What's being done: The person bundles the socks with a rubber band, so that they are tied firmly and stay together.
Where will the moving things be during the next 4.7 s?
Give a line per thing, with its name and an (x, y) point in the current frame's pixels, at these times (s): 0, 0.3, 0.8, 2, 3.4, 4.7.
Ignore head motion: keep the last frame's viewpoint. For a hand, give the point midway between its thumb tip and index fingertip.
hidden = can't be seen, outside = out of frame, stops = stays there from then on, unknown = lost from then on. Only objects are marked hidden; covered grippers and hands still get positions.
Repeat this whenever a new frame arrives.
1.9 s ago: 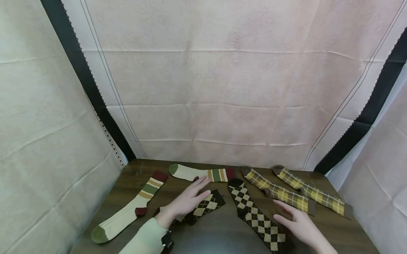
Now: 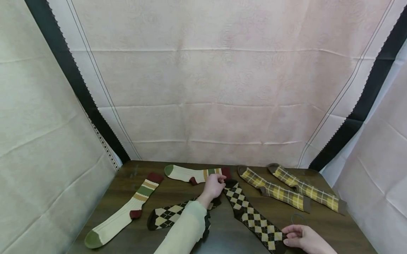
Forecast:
brown sock with small beige diamonds: (250, 215) (250, 215) (248, 215) (229, 232) (218, 231) (217, 232)
left hand: (225, 181) (224, 182) (222, 184) (194, 215) (178, 217) (176, 219)
right hand: (282, 236) (284, 234) (283, 227) (262, 215) (254, 220) (252, 222)

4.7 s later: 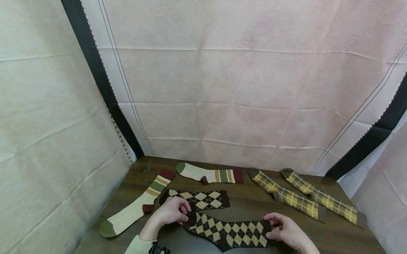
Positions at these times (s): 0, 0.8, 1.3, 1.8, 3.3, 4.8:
left hand: (187, 217) (186, 216) (184, 210) (167, 193) (165, 194) (164, 195)
right hand: (264, 227) (263, 226) (266, 223) (245, 208) (221, 194) (223, 198)

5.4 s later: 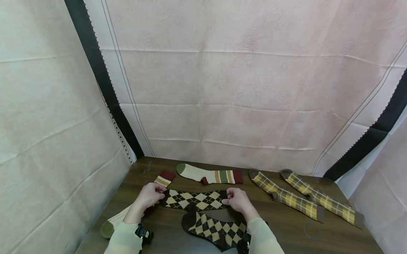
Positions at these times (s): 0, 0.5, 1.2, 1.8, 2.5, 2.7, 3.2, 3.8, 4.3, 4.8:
brown argyle sock with crossing lines: (195, 201) (195, 199) (196, 194) (198, 196) (204, 203) (210, 207) (225, 224) (230, 229) stops
left hand: (163, 194) (165, 189) (163, 183) (166, 181) (171, 186) (177, 190) (191, 204) (197, 210) (197, 214) (196, 215)
right hand: (223, 199) (226, 196) (226, 191) (228, 195) (239, 199) (246, 202) (261, 223) (266, 227) stops

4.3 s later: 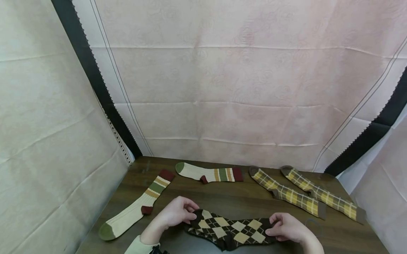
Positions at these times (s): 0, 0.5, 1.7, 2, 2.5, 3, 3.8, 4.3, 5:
left hand: (196, 214) (195, 215) (193, 216) (192, 214) (186, 214) (190, 215) (191, 213) (184, 204) (158, 192)
right hand: (267, 227) (266, 228) (268, 230) (268, 230) (267, 230) (266, 229) (267, 229) (269, 212) (239, 204)

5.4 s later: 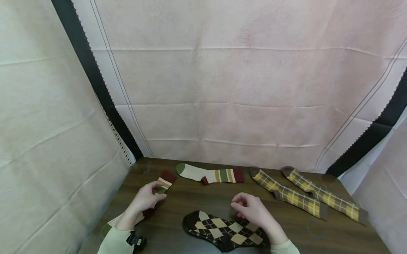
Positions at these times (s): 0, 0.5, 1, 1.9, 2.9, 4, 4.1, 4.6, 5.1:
cream striped sock with green toe: (142, 214) (140, 209) (158, 206) (163, 205) (163, 205) (172, 208) stops
left hand: (163, 190) (177, 196) (190, 201) (195, 201) (194, 198) (153, 187) (151, 187) (145, 192) (142, 198)
right hand: (230, 204) (215, 200) (211, 196) (210, 199) stops

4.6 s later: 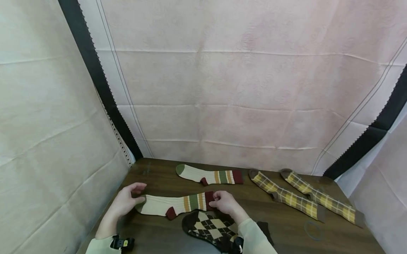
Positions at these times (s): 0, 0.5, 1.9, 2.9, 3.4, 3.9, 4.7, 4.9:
cream striped sock with green toe: (174, 205) (174, 206) (174, 205) (193, 196) (205, 205) (215, 212) (226, 228) (226, 230)
left hand: (144, 192) (142, 198) (139, 195) (154, 181) (165, 186) (175, 194) (187, 206) (188, 207)
right hand: (210, 201) (210, 200) (210, 198) (234, 195) (247, 201) (259, 210) (269, 224) (269, 226)

